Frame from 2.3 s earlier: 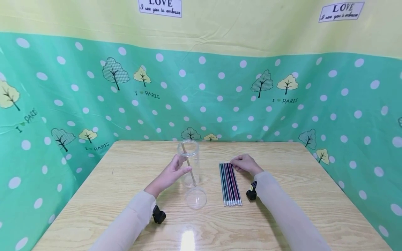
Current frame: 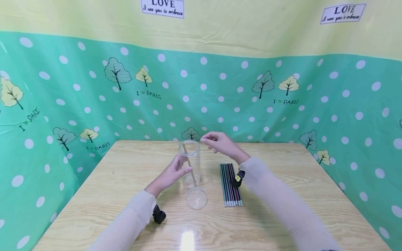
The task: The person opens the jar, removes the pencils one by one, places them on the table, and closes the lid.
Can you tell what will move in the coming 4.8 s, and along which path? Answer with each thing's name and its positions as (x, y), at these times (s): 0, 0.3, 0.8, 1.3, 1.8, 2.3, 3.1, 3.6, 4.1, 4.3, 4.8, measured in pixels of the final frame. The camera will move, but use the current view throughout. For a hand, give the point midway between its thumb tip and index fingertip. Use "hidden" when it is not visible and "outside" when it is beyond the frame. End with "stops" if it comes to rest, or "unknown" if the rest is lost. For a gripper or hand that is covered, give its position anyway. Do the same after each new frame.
yellow pencil: (190, 165) (190, 165) (190, 165) (190, 165) (190, 164) (191, 164) (192, 164) (193, 163) (193, 157) (194, 155) (196, 147)
right hand: (198, 141) (190, 140) (182, 143) (180, 143) (179, 144) (180, 143) (182, 143) (183, 143) (186, 135) (187, 133) (194, 125)

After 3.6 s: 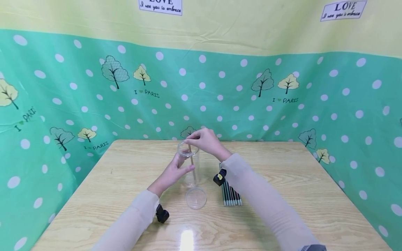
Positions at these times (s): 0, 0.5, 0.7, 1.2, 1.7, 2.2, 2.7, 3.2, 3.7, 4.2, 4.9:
yellow pencil: (192, 162) (192, 157) (193, 155) (195, 147) (200, 139) (204, 132) (210, 126) (218, 127) (227, 134) (233, 145) (241, 166)
right hand: (182, 142) (185, 135) (186, 132) (192, 124) (200, 117) (208, 108) (220, 103) (227, 103) (234, 109) (238, 118) (238, 137)

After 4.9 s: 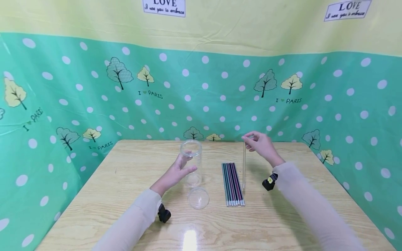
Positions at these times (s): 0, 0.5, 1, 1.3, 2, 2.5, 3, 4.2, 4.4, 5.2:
yellow pencil: (244, 166) (244, 176) (243, 182) (242, 183) (241, 184) (241, 183) (242, 189) stops
right hand: (241, 138) (238, 150) (236, 159) (234, 163) (233, 164) (234, 164) (231, 159) (199, 190) (195, 194) (194, 202)

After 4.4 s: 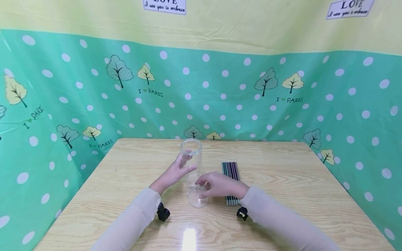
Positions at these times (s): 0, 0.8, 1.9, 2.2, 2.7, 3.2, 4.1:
clear round jar lid: (199, 197) (199, 197) (205, 184) (206, 178) (205, 166) (201, 149) (192, 145)
right hand: (195, 193) (194, 201) (200, 186) (202, 180) (201, 166) (197, 151) (188, 145)

